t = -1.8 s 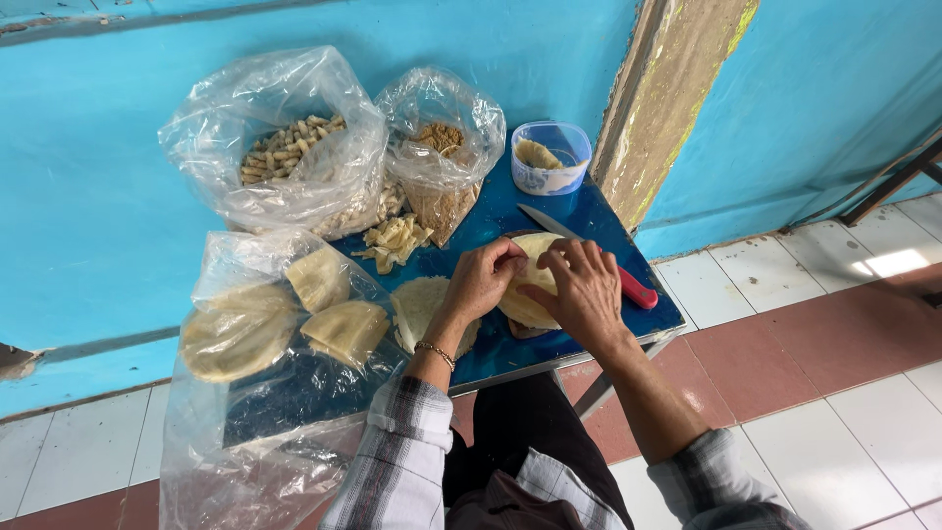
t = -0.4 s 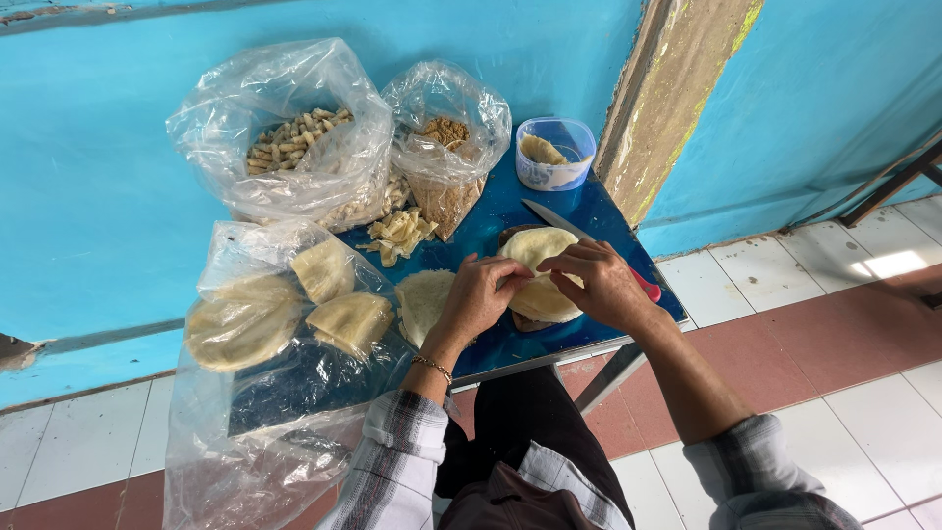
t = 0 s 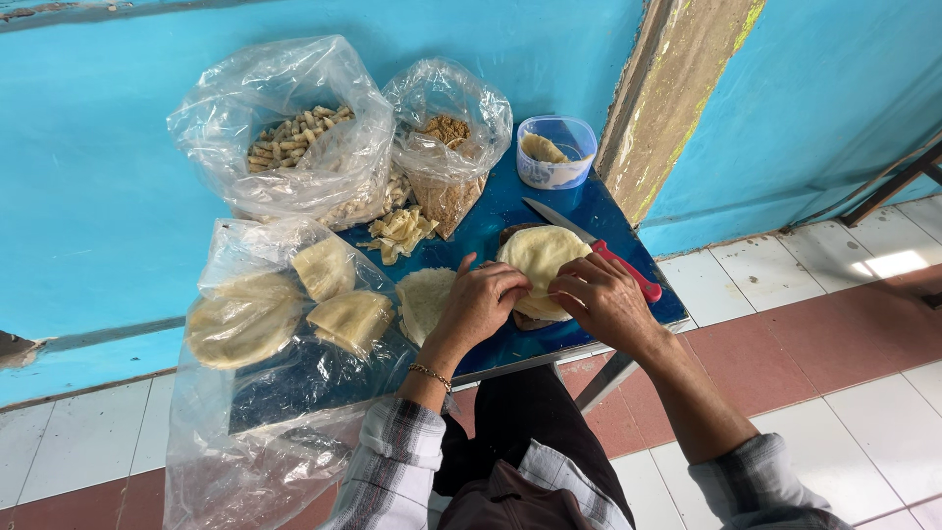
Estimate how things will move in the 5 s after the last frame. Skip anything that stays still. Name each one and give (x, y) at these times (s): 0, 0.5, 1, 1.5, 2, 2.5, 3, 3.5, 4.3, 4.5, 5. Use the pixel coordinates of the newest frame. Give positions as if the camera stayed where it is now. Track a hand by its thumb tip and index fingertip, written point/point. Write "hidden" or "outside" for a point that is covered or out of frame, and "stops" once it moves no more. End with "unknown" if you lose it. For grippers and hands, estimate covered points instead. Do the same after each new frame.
thin round pastry wrapper: (427, 303) (427, 303) (427, 303) (427, 303) (427, 303) (427, 303) (427, 303) (433, 302) (440, 317) (441, 318) (440, 334)
left hand: (523, 290)/(526, 289) (526, 286)/(525, 285) (525, 298)/(531, 293) (490, 323)/(497, 313) (472, 321)/(479, 307) (511, 295)/(519, 288) (520, 298)/(526, 270) (390, 313)/(396, 302) (436, 332)/(442, 330) (434, 333)/(441, 334) (437, 341)/(441, 338)
right hand: (554, 301)/(550, 285) (548, 287)/(547, 278) (607, 303)/(597, 294) (457, 191)/(452, 174) (568, 292)/(568, 275) (581, 297)/(580, 286) (562, 320)/(559, 263) (442, 351)/(443, 330) (446, 333)/(449, 326) (448, 330)/(449, 327) (443, 320)/(444, 319)

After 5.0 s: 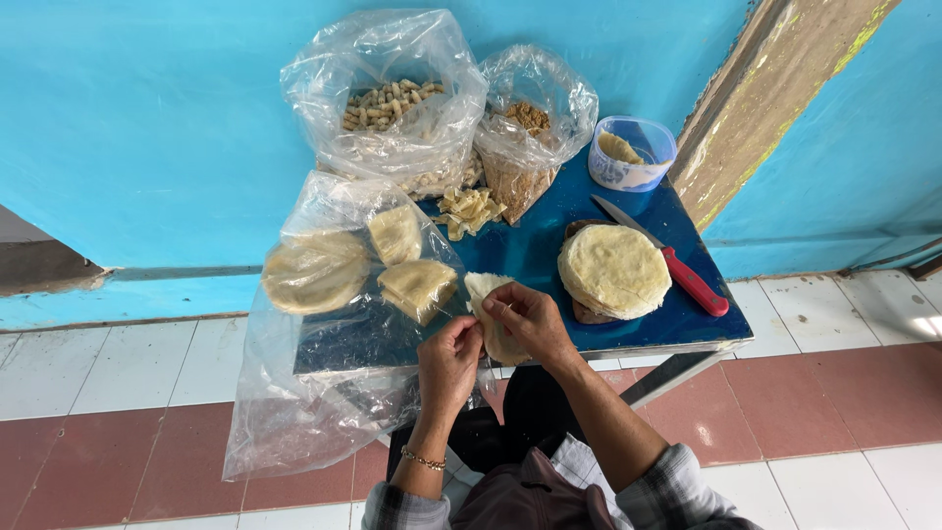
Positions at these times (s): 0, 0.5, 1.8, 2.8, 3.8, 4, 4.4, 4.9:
thin round pastry wrapper: (496, 314) (499, 314) (503, 360) (516, 380) (571, 335) (650, 280) (621, 244) (609, 262)
thin round pastry wrapper: hidden hidden hidden (494, 380) (466, 342) (424, 361) (392, 382) (400, 376)
left hand: (480, 325)/(484, 323) (471, 309)/(478, 311) (480, 347)/(487, 343) (475, 346)/(491, 353) (409, 330)/(424, 340) (383, 331)/(392, 341) (373, 348)/(373, 354) (387, 350)/(389, 355)
right hand: (488, 306)/(488, 306) (496, 314)/(490, 317) (527, 338)/(517, 323) (547, 341)/(507, 342) (619, 288)/(613, 292) (670, 229)/(668, 233) (634, 198)/(637, 208) (615, 227)/(614, 222)

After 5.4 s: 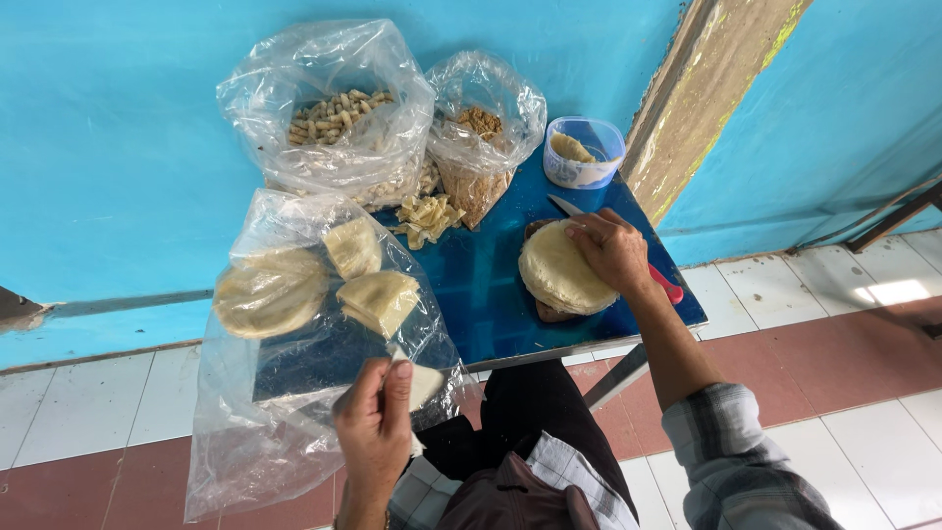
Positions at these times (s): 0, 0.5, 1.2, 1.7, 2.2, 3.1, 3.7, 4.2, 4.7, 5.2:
thin round pastry wrapper: (417, 387) (501, 367) (545, 338) (595, 198) (571, 259) (576, 263) (576, 263) hidden hidden hidden
left hand: (405, 368)/(412, 378) (507, 333)/(500, 346) (518, 305)/(507, 307) (554, 220)/(554, 214) (534, 288)/(539, 284) (251, 408)/(246, 395) (532, 294)/(503, 269) (540, 306)/(507, 281) (521, 305)/(489, 284) (533, 273)/(505, 242)
right hand: (572, 235)/(573, 223) (539, 309)/(560, 247) (581, 314)/(575, 312) (611, 227)/(607, 218) (596, 309)/(580, 290) (461, 331)/(454, 308) (644, 286)/(645, 270) (604, 316)/(614, 286) (591, 323)/(600, 290) (591, 284)/(604, 251)

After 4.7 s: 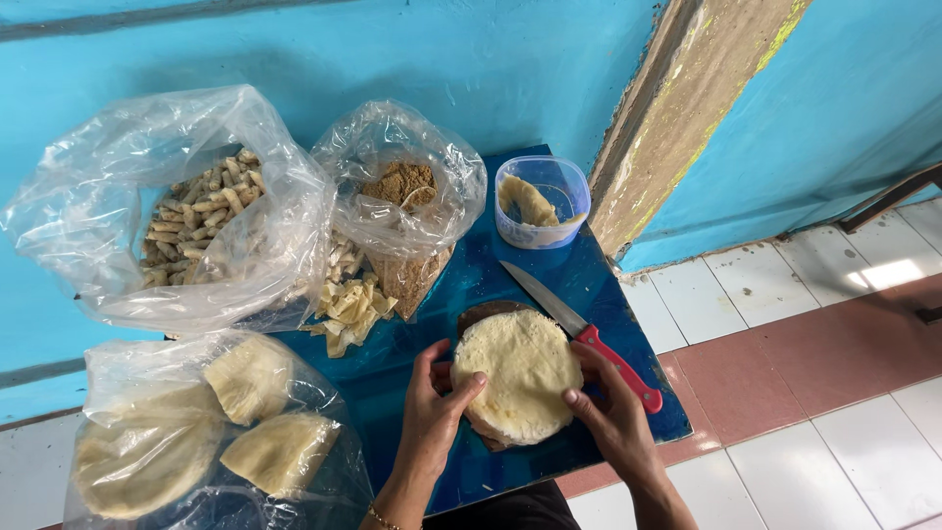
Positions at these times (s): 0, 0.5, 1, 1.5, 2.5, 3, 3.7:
stack of round pastry wrappers: (517, 375) (522, 351) (518, 355) (530, 366) (527, 403) (528, 401) (524, 372)
red-handled knife: (584, 333) (584, 333) (584, 333) (604, 323) (567, 420) (565, 421) (551, 391)
left hand: (483, 372)/(450, 339) (492, 342)/(461, 300) (485, 347)/(458, 316) (503, 394)/(475, 358) (490, 456)/(458, 411) (492, 452)/(459, 409) (487, 510)/(495, 490)
right hand: (562, 394)/(573, 345) (560, 349)/(575, 303) (565, 348)/(579, 312) (625, 350)/(627, 317) (621, 481)/(583, 426) (614, 482)/(575, 428) (597, 446)/(562, 393)

